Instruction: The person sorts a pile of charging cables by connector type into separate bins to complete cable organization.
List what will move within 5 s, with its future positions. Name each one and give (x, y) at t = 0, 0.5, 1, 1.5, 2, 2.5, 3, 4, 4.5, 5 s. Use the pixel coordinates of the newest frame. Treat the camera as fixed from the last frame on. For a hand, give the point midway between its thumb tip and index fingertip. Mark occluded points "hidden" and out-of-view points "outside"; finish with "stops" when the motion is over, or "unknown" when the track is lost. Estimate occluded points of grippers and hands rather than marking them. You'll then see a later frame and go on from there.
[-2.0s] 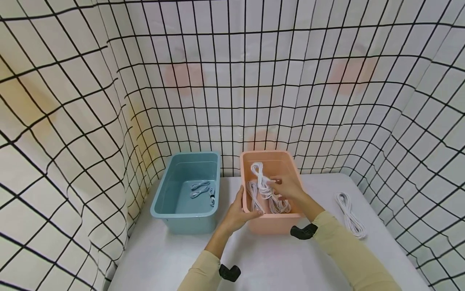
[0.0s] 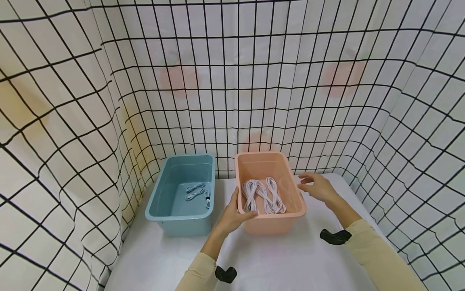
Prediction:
right hand: (300, 180) (305, 182) (310, 183) (319, 188) (330, 192) (338, 201) (343, 211) (347, 220) (349, 218) (349, 213)

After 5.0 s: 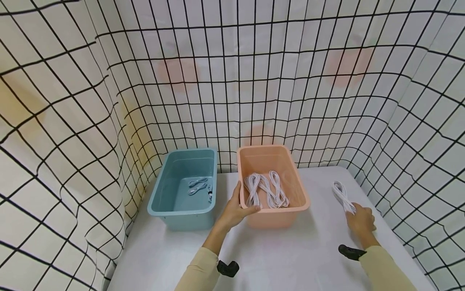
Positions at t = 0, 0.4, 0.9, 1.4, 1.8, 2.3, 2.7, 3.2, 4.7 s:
coiled white cable: (348, 205) (347, 203) (344, 197) (340, 188) (335, 182) (329, 176) (321, 171) (306, 167) (276, 171)
right hand: (354, 207) (353, 205) (349, 199) (345, 190) (340, 184) (332, 178) (325, 173) (311, 169) (279, 168)

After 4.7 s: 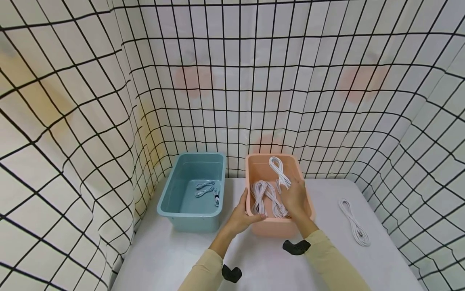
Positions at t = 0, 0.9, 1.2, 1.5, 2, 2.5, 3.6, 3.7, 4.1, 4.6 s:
coiled white cable: (284, 180) (272, 199) stops
right hand: (287, 178) (291, 176) (296, 177) (305, 178) (318, 182) (335, 190) (362, 222) (362, 225) (360, 232) (362, 232)

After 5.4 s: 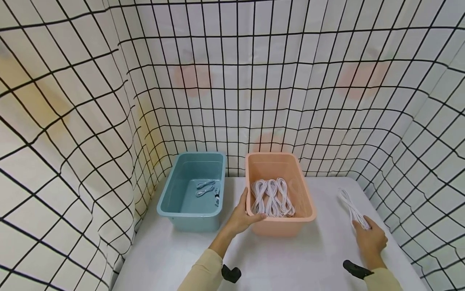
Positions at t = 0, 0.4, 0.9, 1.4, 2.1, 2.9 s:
coiled white cable: (357, 214) (350, 205) (342, 197) (332, 184) (307, 177) (285, 200)
right hand: (364, 218) (356, 208) (349, 199) (339, 187) (315, 181) (305, 179)

